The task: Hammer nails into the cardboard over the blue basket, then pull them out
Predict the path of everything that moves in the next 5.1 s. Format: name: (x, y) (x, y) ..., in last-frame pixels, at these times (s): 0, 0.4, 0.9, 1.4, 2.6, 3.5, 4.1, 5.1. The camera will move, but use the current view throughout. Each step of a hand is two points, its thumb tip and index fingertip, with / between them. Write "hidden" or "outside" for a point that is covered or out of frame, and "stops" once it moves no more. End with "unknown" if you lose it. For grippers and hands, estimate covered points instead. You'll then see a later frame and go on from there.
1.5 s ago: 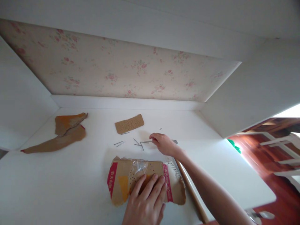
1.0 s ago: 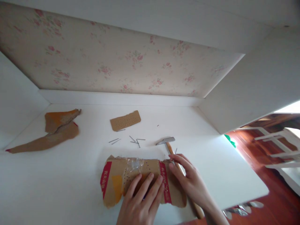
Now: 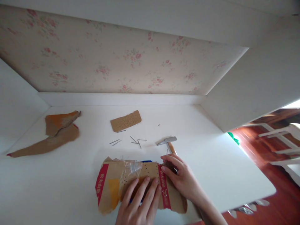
thin metal nail: (167, 152) (167, 152) (165, 153) (175, 153) hidden hidden (152, 165) (151, 163)
left hand: (152, 200)/(159, 188) (151, 199)/(159, 188) (152, 200)/(158, 188) (158, 197)/(161, 185) (157, 199)/(160, 187) (158, 200)/(162, 187) (157, 198)/(161, 187) (166, 208)/(161, 188)
right hand: (163, 165)/(159, 160) (164, 166)/(159, 161) (162, 166)/(158, 161) (172, 166)/(165, 160) (157, 166)/(151, 170) (158, 166)/(154, 169) (158, 166)/(153, 170) (155, 165)/(151, 170)

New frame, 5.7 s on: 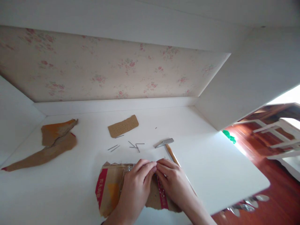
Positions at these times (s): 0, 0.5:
right hand: (155, 168)/(150, 171) (179, 163)/(174, 163)

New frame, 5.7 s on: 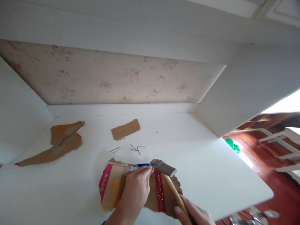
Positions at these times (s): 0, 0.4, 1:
hammer with wooden handle: hidden (182, 178) (188, 165)

